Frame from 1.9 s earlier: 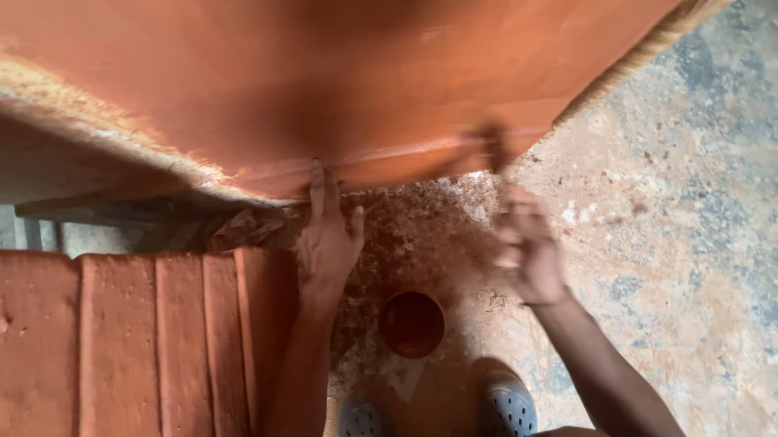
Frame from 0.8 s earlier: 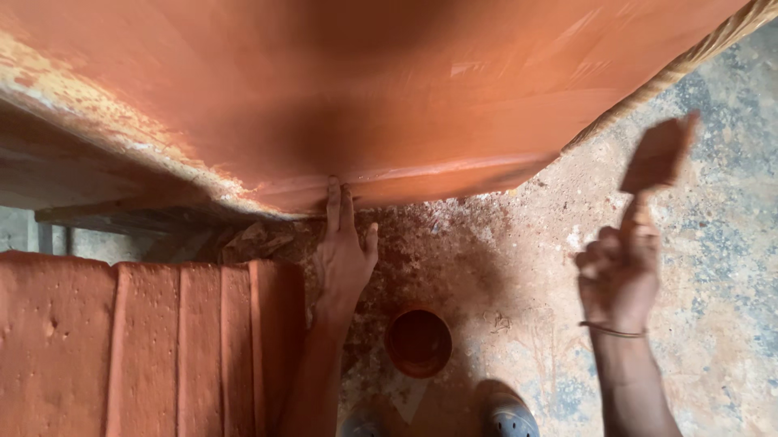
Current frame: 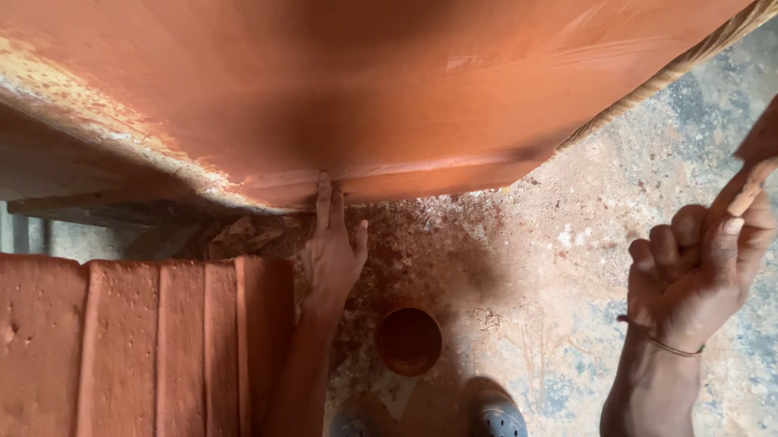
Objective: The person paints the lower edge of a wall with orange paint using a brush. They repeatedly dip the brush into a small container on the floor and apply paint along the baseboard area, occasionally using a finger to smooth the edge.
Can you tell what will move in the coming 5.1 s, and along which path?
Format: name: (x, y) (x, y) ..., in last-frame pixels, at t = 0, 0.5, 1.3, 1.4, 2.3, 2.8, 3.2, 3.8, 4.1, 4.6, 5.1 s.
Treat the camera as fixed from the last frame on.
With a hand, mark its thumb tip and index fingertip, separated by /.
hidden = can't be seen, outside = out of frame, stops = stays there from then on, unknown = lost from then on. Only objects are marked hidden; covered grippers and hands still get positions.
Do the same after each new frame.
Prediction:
wooden-handled flat paintbrush: (751, 172) (508, 202) (438, 211) (427, 235) (368, 231) (339, 153) (353, 217) (519, 199) (343, 226) (362, 231) (386, 208)
left hand: (360, 221)/(330, 182) (358, 222)/(329, 183) (359, 217)/(320, 177) (360, 218)/(313, 179) (301, 216)/(260, 185) (307, 225)/(268, 192) (315, 238)/(255, 200) (306, 228)/(261, 190) (321, 237)/(304, 221) (396, 259)/(399, 247) (383, 242)/(388, 231)
right hand: (723, 211)/(732, 184) (523, 244)/(524, 221) (456, 263)/(452, 241) (445, 271)/(433, 266) (388, 280)/(379, 256) (376, 271)/(349, 199) (377, 254)/(370, 231) (513, 229)/(504, 214) (378, 261)/(367, 260) (426, 277)/(411, 261) (489, 229)/(493, 181)

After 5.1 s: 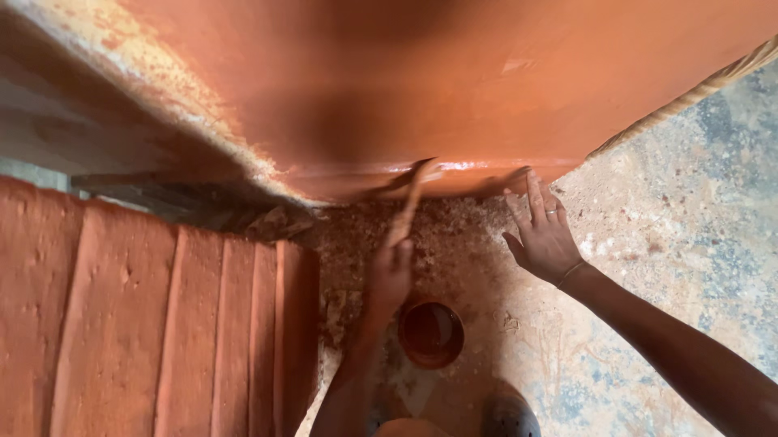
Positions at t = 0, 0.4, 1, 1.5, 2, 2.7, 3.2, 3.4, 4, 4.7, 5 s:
wooden-handled flat paintbrush: (410, 209) (298, 231) (333, 235) (424, 226) (290, 227) (291, 224) (452, 217) (333, 222) (431, 219) (347, 212) (448, 210)
left hand: (406, 240)/(410, 231) (351, 261)/(348, 252) (340, 258)/(348, 250) (412, 260)/(418, 266) (327, 258)/(303, 239) (323, 261)/(312, 241) (433, 266)/(434, 248) (340, 263)/(347, 247) (434, 260)/(434, 236) (373, 242)/(368, 218) (433, 253)/(434, 219)
right hand: (503, 234)/(509, 189) (498, 231)/(505, 186) (499, 234)/(500, 191) (501, 235)/(500, 192) (500, 237)/(501, 195) (501, 238)/(501, 202) (498, 236)/(498, 200) stops

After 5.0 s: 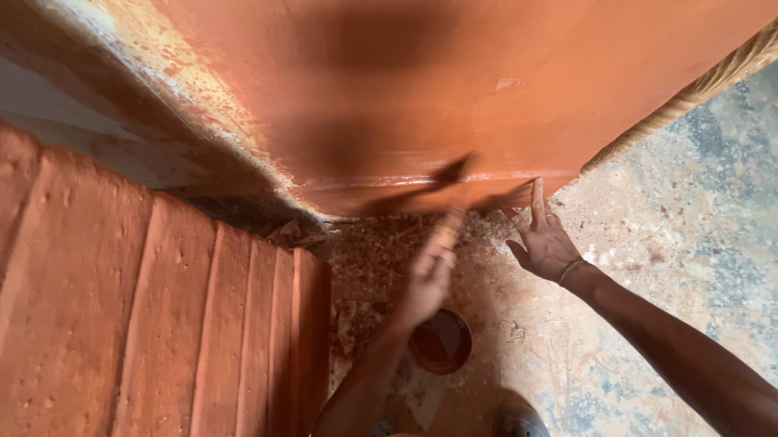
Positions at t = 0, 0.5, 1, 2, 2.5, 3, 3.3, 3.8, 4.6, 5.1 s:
wooden-handled flat paintbrush: (457, 209) (326, 203) (442, 212) (472, 218) (596, 208) (436, 245) (463, 302) (446, 313) (463, 290) (556, 177)
left hand: (444, 249)/(445, 217) (354, 238)/(333, 213) (443, 247)/(446, 226) (478, 267)/(477, 246) (400, 273)/(399, 256) (373, 281)/(376, 266) (356, 281)/(345, 260) (359, 279)/(345, 258) (367, 232)/(347, 187) (192, 111)/(72, 22)
right hand: (506, 239)/(502, 206) (506, 240)/(505, 209) (506, 240)/(503, 208) (465, 252)/(462, 239) (580, 228)/(568, 227) (452, 269)/(450, 268) (494, 315)/(471, 303) (478, 323)/(463, 309) (502, 301)/(487, 297) (625, 243)/(590, 210)

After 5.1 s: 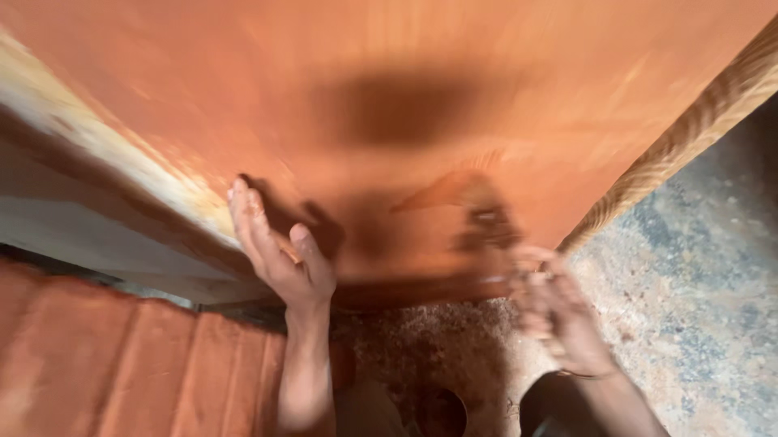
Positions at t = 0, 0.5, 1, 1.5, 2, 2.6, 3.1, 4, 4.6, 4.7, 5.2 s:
wooden-handled flat paintbrush: (496, 233) (563, 240) (600, 245) (425, 272) (708, 274) (497, 264) (727, 200) outside (683, 187) outside (482, 290)
left hand: (298, 224)/(251, 190) (314, 204)/(264, 167) (317, 186)/(274, 151) (324, 169)/(282, 138) (323, 170)/(276, 138) (325, 162)/(280, 127) (330, 165)/(282, 131) (323, 163)/(280, 129) (326, 169)/(282, 136) (327, 170)/(283, 136) (323, 177)/(280, 144)
right hand: (536, 276)/(516, 255) (548, 297)/(545, 293) (632, 302)/(611, 278) (452, 318)/(443, 299) (666, 306)/(673, 290) (510, 296)/(508, 284) (700, 275)/(728, 252) outside (698, 300)/(706, 254) outside (490, 320)/(491, 294)

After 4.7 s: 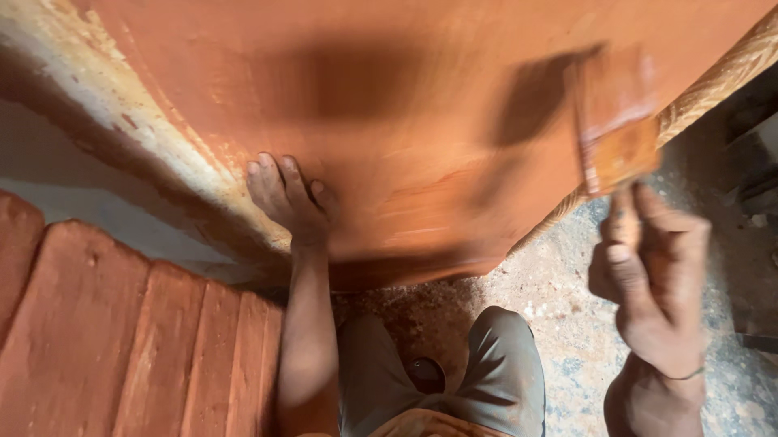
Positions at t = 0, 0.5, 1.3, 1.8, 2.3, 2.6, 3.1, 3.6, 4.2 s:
wooden-handled flat paintbrush: (621, 158) (440, 287) (411, 271) (441, 190) (368, 297) (372, 216) (351, 161) (374, 272) (379, 153)
left hand: (315, 182)/(285, 158) (312, 187)/(283, 163) (312, 188)/(283, 165) (310, 192)/(288, 169) (309, 206)/(286, 169) (304, 205)/(282, 169) (304, 206)/(272, 175) (309, 209)/(266, 182) (306, 208)/(267, 183)
right hand: (602, 255)/(625, 217) (446, 311)/(447, 291) (426, 309)/(424, 284) (472, 275)/(463, 232) (380, 322)/(377, 302) (422, 251)/(402, 233) (381, 227)/(366, 203) (406, 302)/(383, 283) (403, 232)/(391, 206)

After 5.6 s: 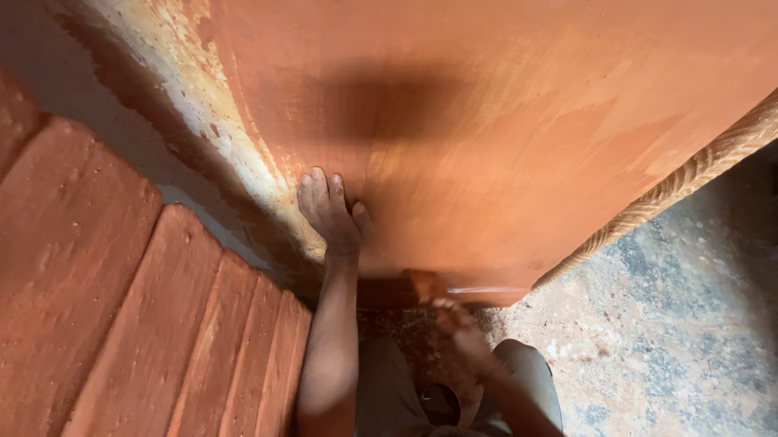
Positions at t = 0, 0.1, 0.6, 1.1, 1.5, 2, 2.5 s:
wooden-handled flat paintbrush: (429, 291) (445, 265) (487, 258) (534, 250) (596, 214) (594, 261) (748, 155)
right hand: (443, 323)/(436, 309) (470, 300)/(459, 287) (483, 297)/(481, 288) (549, 315)/(548, 287) (583, 270)/(592, 257) (604, 301)/(596, 298) (725, 240)/(738, 227)

